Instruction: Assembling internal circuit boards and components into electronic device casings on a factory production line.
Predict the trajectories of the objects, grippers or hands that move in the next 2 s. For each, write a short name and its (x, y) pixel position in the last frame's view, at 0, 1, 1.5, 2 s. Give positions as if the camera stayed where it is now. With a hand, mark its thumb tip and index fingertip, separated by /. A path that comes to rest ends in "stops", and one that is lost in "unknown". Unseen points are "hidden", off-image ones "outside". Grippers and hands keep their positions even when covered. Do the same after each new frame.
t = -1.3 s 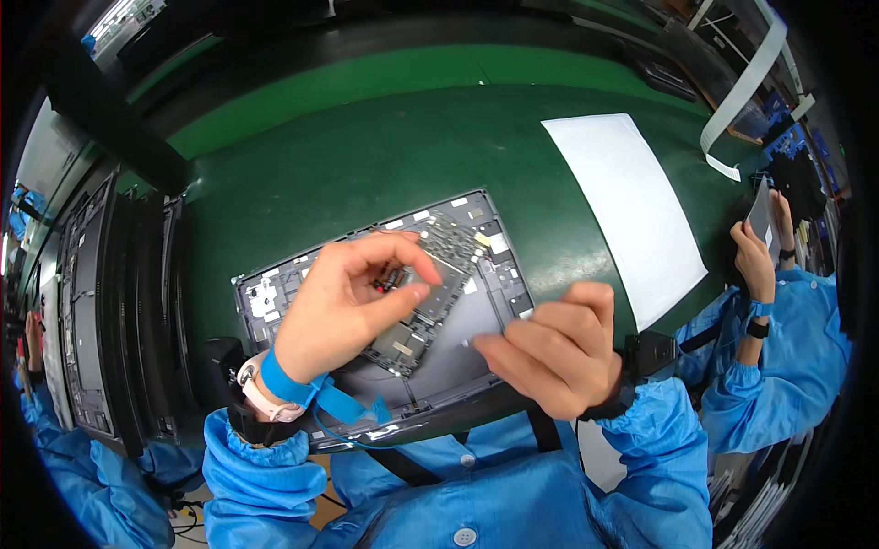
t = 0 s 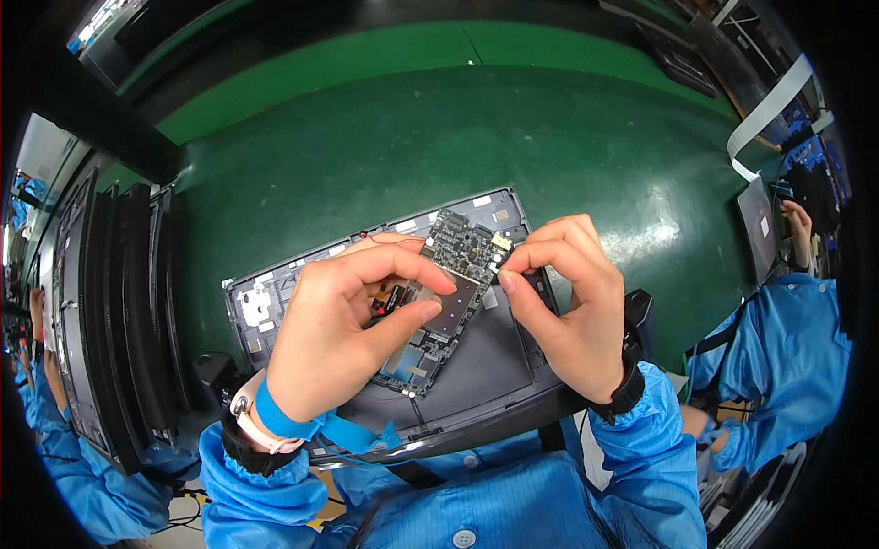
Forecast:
dark circuit board: (437, 301) (439, 300) (451, 298) (458, 302)
left hand: (434, 315)/(441, 287) (433, 319)/(442, 277) (438, 317)/(445, 212) (441, 314)/(454, 213)

